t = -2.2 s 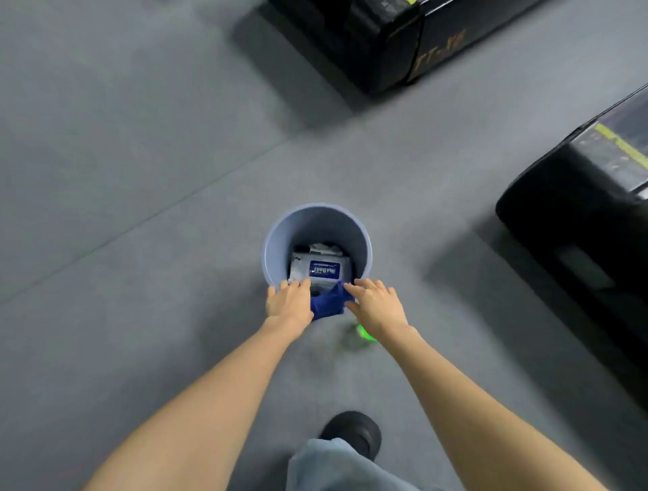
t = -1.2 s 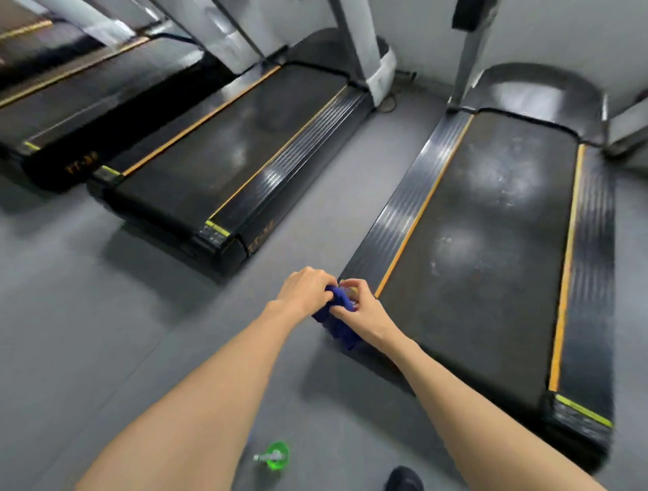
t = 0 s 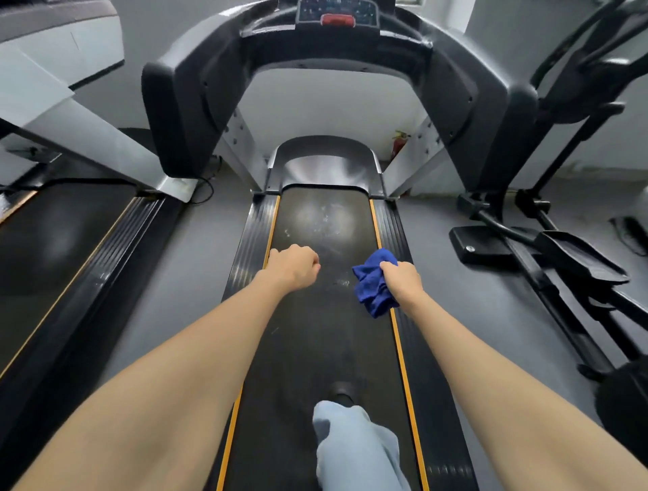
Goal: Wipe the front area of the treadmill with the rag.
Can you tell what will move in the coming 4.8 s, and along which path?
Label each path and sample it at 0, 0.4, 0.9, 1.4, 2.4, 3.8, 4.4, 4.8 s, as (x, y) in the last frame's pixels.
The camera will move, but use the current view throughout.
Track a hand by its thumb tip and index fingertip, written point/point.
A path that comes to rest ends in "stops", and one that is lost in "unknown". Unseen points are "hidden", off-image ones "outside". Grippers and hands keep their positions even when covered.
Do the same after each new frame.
blue rag: (375, 283) (366, 191) (335, 177) (325, 187) (303, 191) (314, 192) (307, 195) (307, 191)
left hand: (316, 260)/(318, 266) (316, 169)/(317, 160) (305, 175)/(305, 174) (311, 189)/(311, 191) (273, 195)/(273, 194) (275, 199)/(273, 197) stops
right hand: (388, 268)/(383, 273) (372, 183)/(366, 186) (334, 172)/(334, 172) (325, 179)/(323, 184) (298, 191)/(299, 187) (312, 195)/(311, 191) (310, 197)/(305, 193) (307, 193)/(304, 189)

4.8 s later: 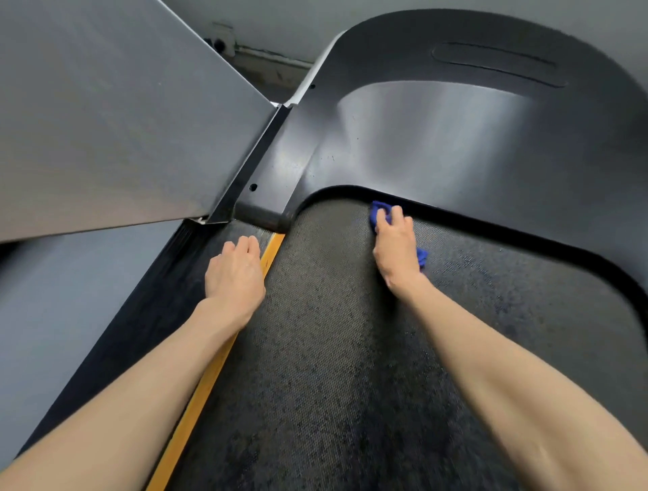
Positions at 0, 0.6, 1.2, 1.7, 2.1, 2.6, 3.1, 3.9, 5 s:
blue rag: (392, 231) (417, 257) (311, 297) (320, 246) (324, 250) (402, 249) (472, 265) (465, 260) (331, 235)
left hand: (255, 270)/(255, 236) (248, 266)/(254, 238) (248, 269)/(253, 238) (249, 267)/(254, 244) (249, 271)/(253, 239) (252, 267)/(251, 246) (260, 266)/(252, 245) (268, 261)/(255, 248) (263, 252)/(258, 245)
right hand: (389, 239)/(384, 218) (413, 261)/(406, 244) (311, 311)/(292, 293) (324, 255)/(305, 245) (332, 260)/(310, 245) (390, 255)/(392, 231) (463, 273)/(466, 258) (450, 268)/(467, 247) (334, 238)/(323, 215)

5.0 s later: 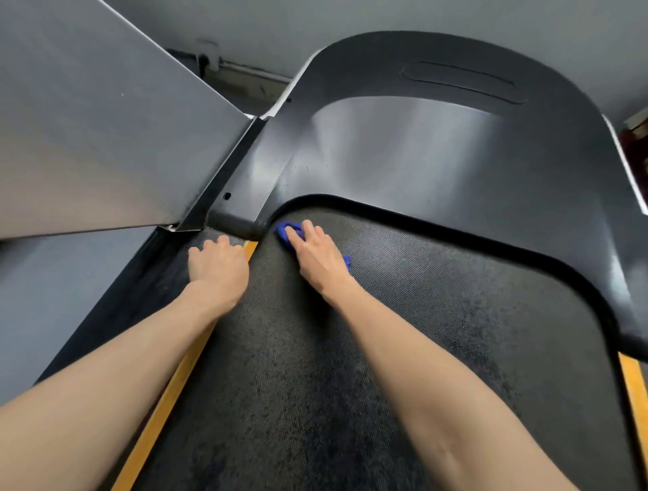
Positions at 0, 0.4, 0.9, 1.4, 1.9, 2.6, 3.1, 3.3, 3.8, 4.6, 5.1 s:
blue rag: (304, 242) (301, 231) (344, 249) (456, 272) (406, 302) (434, 310) (336, 291) (284, 309) (302, 257) (262, 314) (298, 286)
left hand: (233, 258)/(230, 252) (232, 257)/(228, 250) (234, 268)/(227, 255) (234, 271)/(225, 251) (232, 275)/(224, 255) (197, 318)/(205, 303) (196, 324)/(213, 298) (190, 331)/(213, 296) (180, 341)/(213, 291) (191, 344)/(210, 301) (205, 337)/(205, 317)
right hand: (306, 245)/(296, 222) (300, 231)/(293, 211) (342, 255)/(344, 232) (445, 282)/(450, 264) (403, 315)/(402, 290) (425, 318)/(429, 291) (327, 305)/(326, 275) (292, 323)/(269, 303) (303, 268)/(292, 242) (269, 322)/(249, 304) (289, 294)/(288, 262)

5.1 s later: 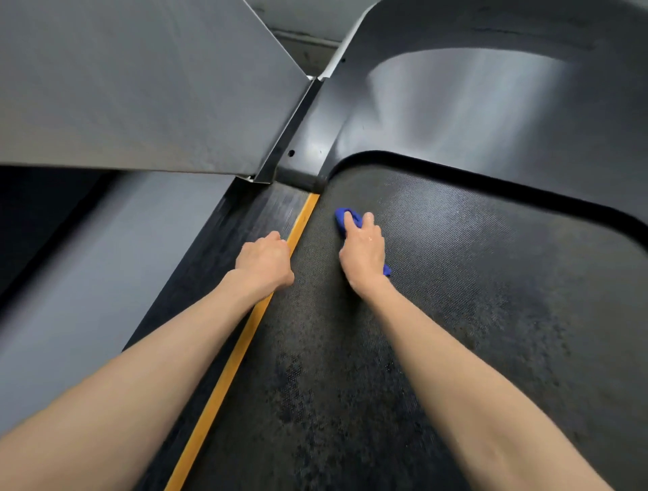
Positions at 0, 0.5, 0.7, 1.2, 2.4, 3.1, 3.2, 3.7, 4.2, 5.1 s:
blue rag: (357, 233) (425, 241) (370, 305) (366, 313) (492, 255) (439, 210) (436, 206) (452, 208) (480, 217) (514, 232)
left hand: (282, 270)/(280, 255) (288, 258)/(283, 248) (296, 260)/(288, 250) (292, 263)/(286, 250) (303, 265)/(291, 260) (309, 256)/(294, 251) stops
right hand: (349, 240)/(348, 212) (421, 254)/(421, 226) (381, 324)/(355, 302) (380, 323)/(355, 304) (498, 276)/(489, 248) (437, 220)/(435, 195) (443, 222)/(432, 199) (460, 225)/(454, 197) (488, 232)/(479, 204) (515, 236)/(510, 212)

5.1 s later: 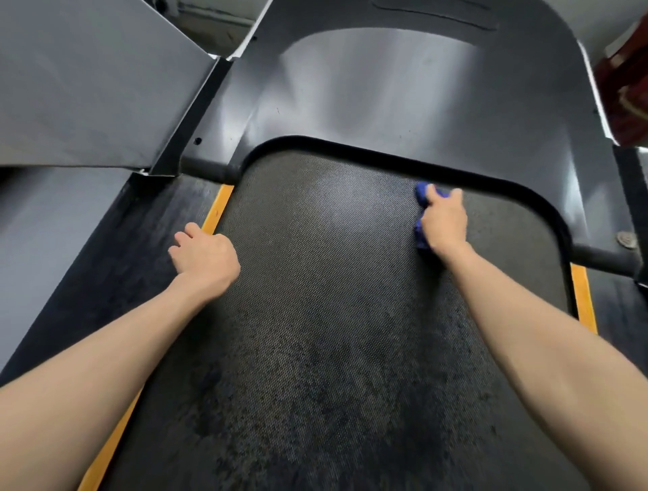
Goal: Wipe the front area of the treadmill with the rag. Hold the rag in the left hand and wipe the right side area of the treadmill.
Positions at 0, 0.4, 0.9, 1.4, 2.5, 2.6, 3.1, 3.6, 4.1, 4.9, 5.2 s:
blue rag: (430, 211) (445, 260) (446, 247) (420, 280) (270, 322) (308, 257) (262, 242) (252, 241) (231, 296) (435, 338) (456, 364)
left hand: (221, 257)/(207, 253) (216, 264)/(203, 259) (218, 265)/(203, 260) (198, 279)/(191, 244) (154, 281)/(181, 257) (157, 285)/(182, 258) (160, 295)/(181, 255) (163, 293)/(185, 253) (159, 296)/(186, 255) (367, 312)/(386, 274) (450, 344)/(440, 321)
right hand: (431, 214)/(426, 192) (451, 281)/(449, 247) (444, 249)/(446, 228) (413, 279)/(415, 263) (278, 324)/(258, 311) (303, 262)/(299, 244) (265, 251)/(252, 230) (247, 246)/(238, 225) (224, 311)/(206, 284) (436, 320)/(459, 286) (476, 355)/(487, 328)

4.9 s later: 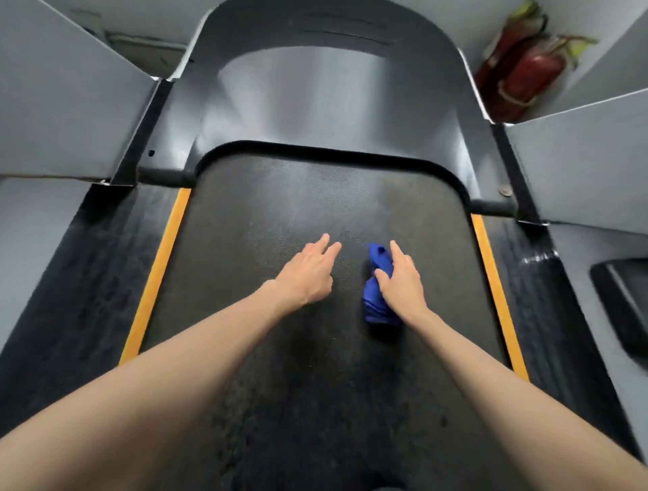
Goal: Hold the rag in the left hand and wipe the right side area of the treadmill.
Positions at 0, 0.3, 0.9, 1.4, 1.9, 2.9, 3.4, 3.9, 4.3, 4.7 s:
blue rag: (381, 285) (399, 302) (419, 261) (439, 273) (433, 260) (431, 188) (428, 189) (442, 202) (433, 188) (435, 226)
left hand: (322, 271)/(334, 239) (391, 285)/(382, 271) (406, 266)/(411, 253) (456, 273)/(434, 259) (421, 262)/(441, 262) (417, 191)/(439, 184) (417, 196)/(438, 191) (433, 213)/(453, 211) (428, 189)/(441, 186) (439, 231)/(448, 227)
right hand: (379, 270)/(392, 242) (412, 292)/(419, 272) (504, 253)/(496, 240) (503, 251)/(507, 231) (494, 242)/(499, 224) (488, 244)/(486, 228) stops

